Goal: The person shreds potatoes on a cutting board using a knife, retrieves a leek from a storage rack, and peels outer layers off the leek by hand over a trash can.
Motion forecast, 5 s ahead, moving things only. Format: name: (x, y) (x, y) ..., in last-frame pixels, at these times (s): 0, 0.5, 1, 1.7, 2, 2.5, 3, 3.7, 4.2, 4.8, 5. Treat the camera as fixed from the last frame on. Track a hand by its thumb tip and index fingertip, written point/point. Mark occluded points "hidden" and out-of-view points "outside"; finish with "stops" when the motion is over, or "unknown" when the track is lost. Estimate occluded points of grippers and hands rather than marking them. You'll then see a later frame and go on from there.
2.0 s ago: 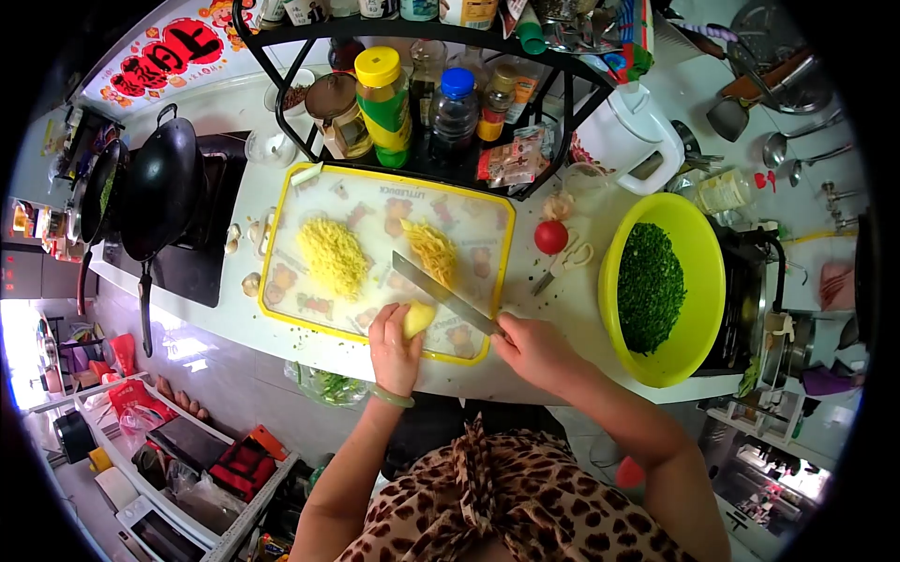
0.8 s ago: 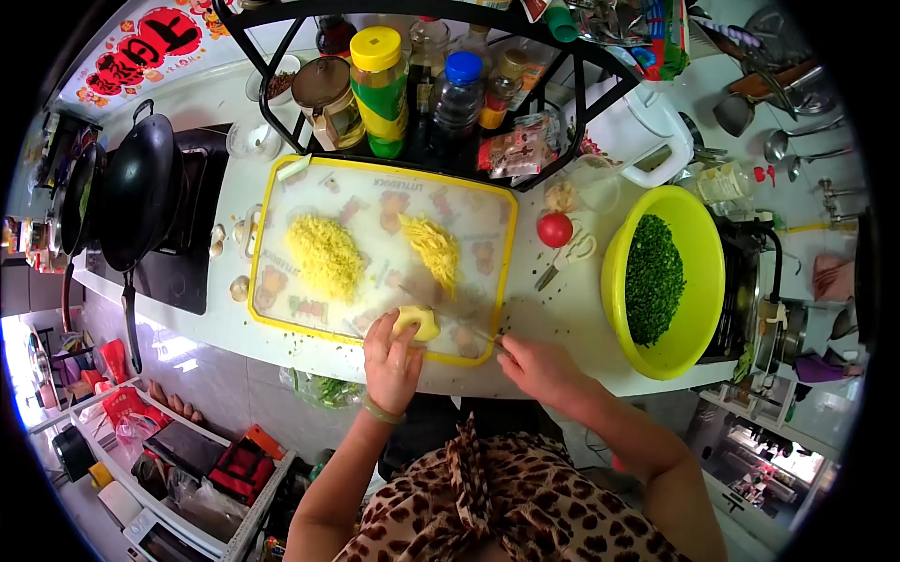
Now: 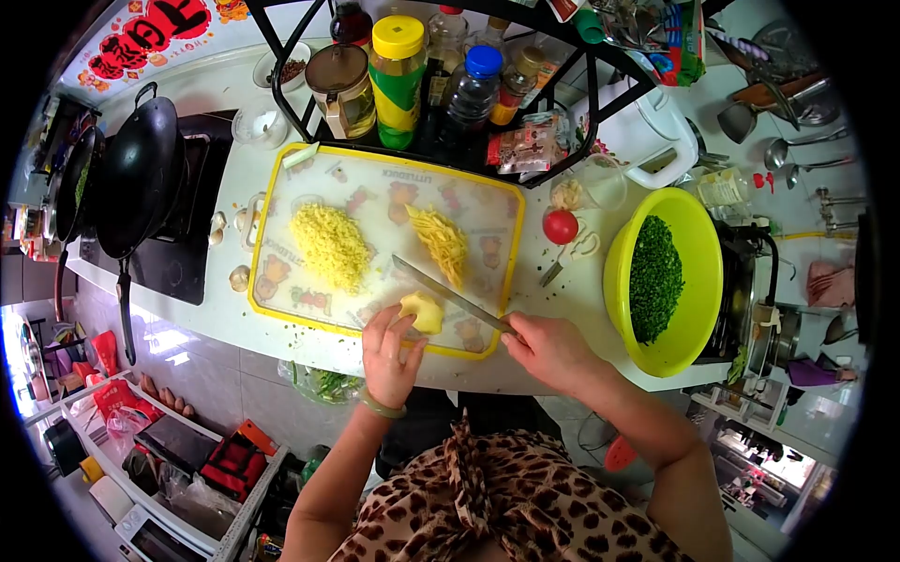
steel kitchen cleaver: (453, 295) (455, 291) (456, 302) (460, 292) (460, 291) (468, 279) (461, 284) (453, 291) (449, 297) (416, 280) (403, 273)
left hand: (409, 321)/(400, 295) (412, 310)/(410, 280) (422, 320)/(416, 296) (414, 311)/(393, 286) (421, 319)/(419, 290) (411, 292)/(393, 274) (403, 297)/(383, 265) (420, 308)/(397, 276) (422, 308)/(409, 281) stops
right hand: (495, 318)/(508, 314) (496, 318)/(510, 314) (494, 329)/(508, 325) (498, 321)/(513, 317) (498, 320)/(513, 317) (504, 311)/(518, 309) (498, 315)/(512, 312) (492, 319)/(506, 316) (493, 320)/(508, 316) (454, 302)/(467, 300) (437, 294)/(448, 293)

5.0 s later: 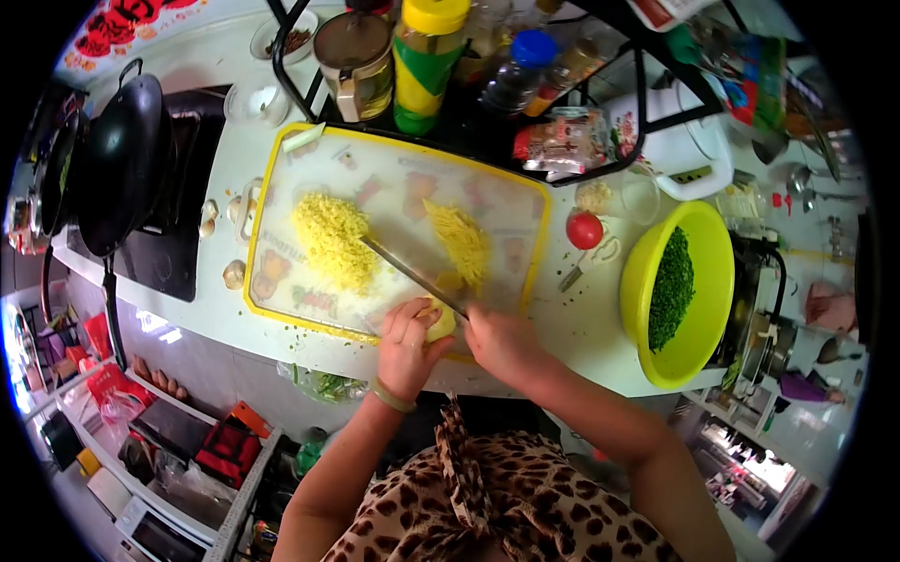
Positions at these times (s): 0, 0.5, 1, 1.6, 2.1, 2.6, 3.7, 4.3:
steel kitchen cleaver: (418, 278) (461, 305) (448, 296) (457, 290) (458, 301) (430, 267) (423, 275) (463, 304)
right hand: (453, 302)/(465, 301) (501, 331)/(518, 331) (489, 324)/(504, 325) (496, 318)/(510, 319) (494, 326)/(509, 327) (460, 292)/(471, 291) (450, 292)/(464, 291) (501, 328)/(517, 328)

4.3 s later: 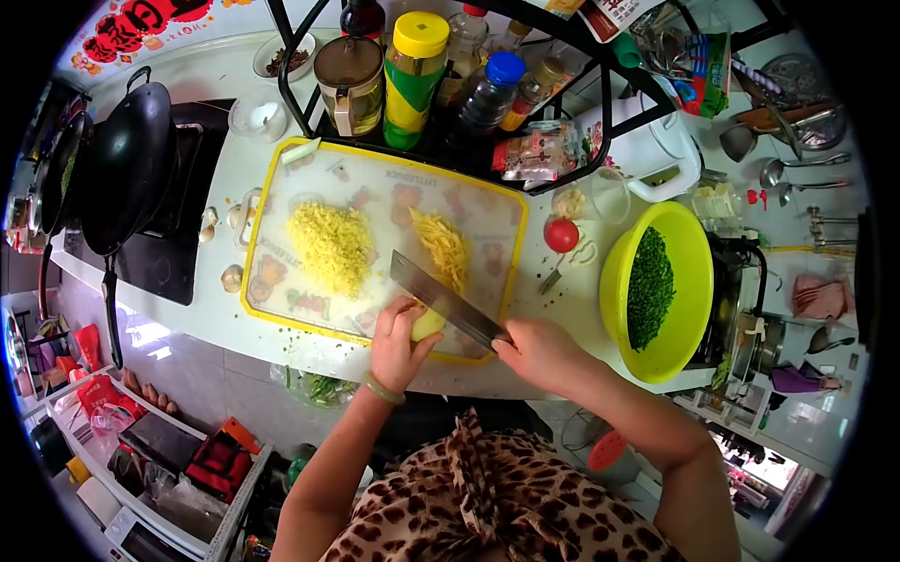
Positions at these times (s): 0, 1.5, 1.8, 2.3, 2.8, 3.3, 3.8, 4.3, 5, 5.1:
steel kitchen cleaver: (447, 301) (447, 300) (431, 290) (417, 291) (407, 274) (447, 307) (438, 296) (410, 273) (448, 306) (442, 303)
right hand: (484, 322)/(500, 323) (482, 323)/(497, 326) (462, 313)/(476, 316) (447, 307)/(462, 305) (439, 293)/(453, 293) (484, 329)/(499, 327) (469, 317)/(486, 318) (440, 294)/(455, 295) (482, 325)/(499, 327) (476, 324)/(494, 324)

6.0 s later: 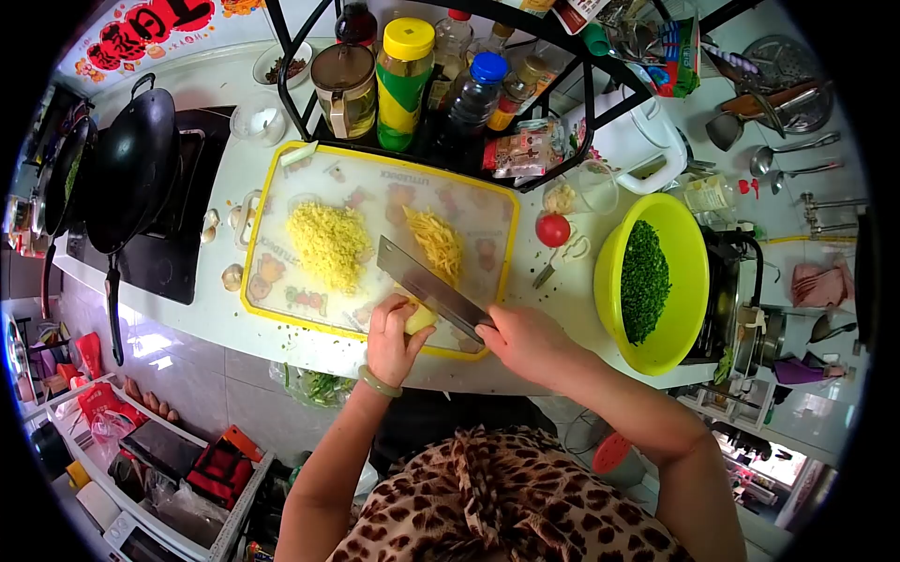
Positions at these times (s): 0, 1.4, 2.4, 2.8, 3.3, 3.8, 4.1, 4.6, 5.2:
steel kitchen cleaver: (433, 289) (411, 267) (445, 302) (445, 303) (424, 290) (407, 276) (438, 295) (443, 300) (448, 306)
right hand: (469, 307)/(486, 307) (444, 291)/(460, 290) (480, 323)/(497, 325) (478, 325)/(497, 327) (455, 310)/(473, 311) (436, 294)/(453, 292) (473, 316)/(492, 315) unknown

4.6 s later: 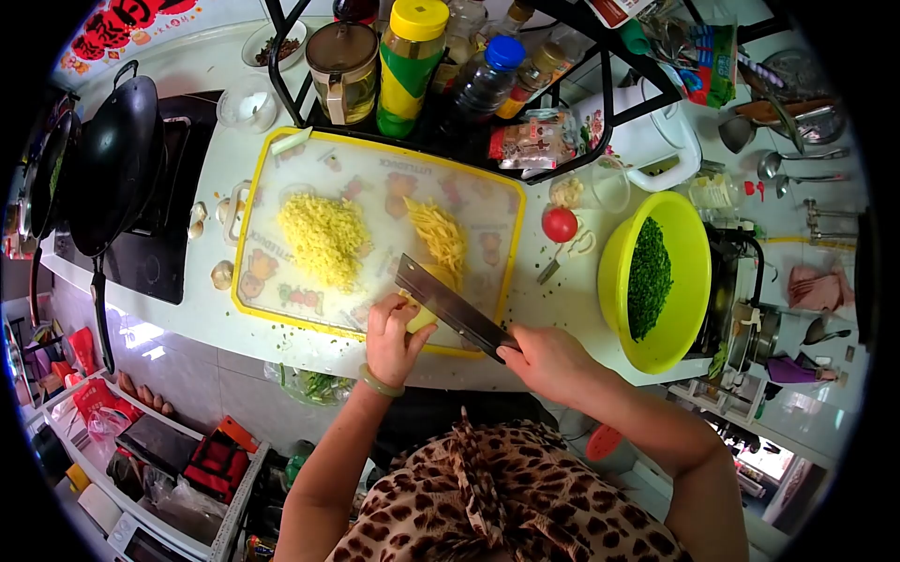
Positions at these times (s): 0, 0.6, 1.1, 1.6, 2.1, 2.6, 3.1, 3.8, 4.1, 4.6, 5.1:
steel kitchen cleaver: (448, 302) (453, 308) (441, 300) (412, 290) (410, 299) (431, 285) (445, 308) (445, 307) (442, 304) (426, 292) (399, 284)

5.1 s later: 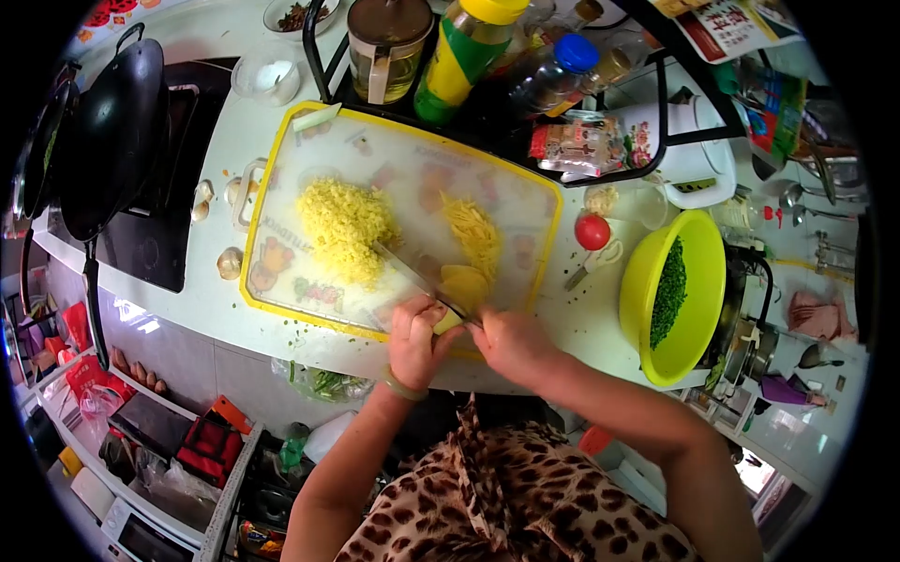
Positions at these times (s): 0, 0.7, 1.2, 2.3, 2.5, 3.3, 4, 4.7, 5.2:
steel kitchen cleaver: (426, 285) (443, 299) (517, 298) (546, 294) (538, 299) (492, 294) (482, 313) (459, 291) (445, 290)
peeled potato chunk: (446, 319) (340, 319) (324, 152) (348, 162) stops
stack of potato slices: (464, 285) (464, 285) (464, 285) (467, 295) (465, 301) (461, 325) (456, 316) stops
left hand: (445, 307)/(429, 288) (361, 301)/(332, 281) (324, 133)/(329, 109) (450, 287)/(461, 245) (450, 293)/(464, 256) (440, 327)/(452, 309) (449, 313)/(450, 305) stops
right hand: (459, 309)/(475, 308) (481, 325)/(489, 321) (537, 338)/(539, 335) (561, 331)/(567, 320) (554, 333)/(562, 322) (524, 320)/(532, 315) (526, 331)/(534, 327) (500, 311)/(508, 308) (483, 313)/(488, 308)

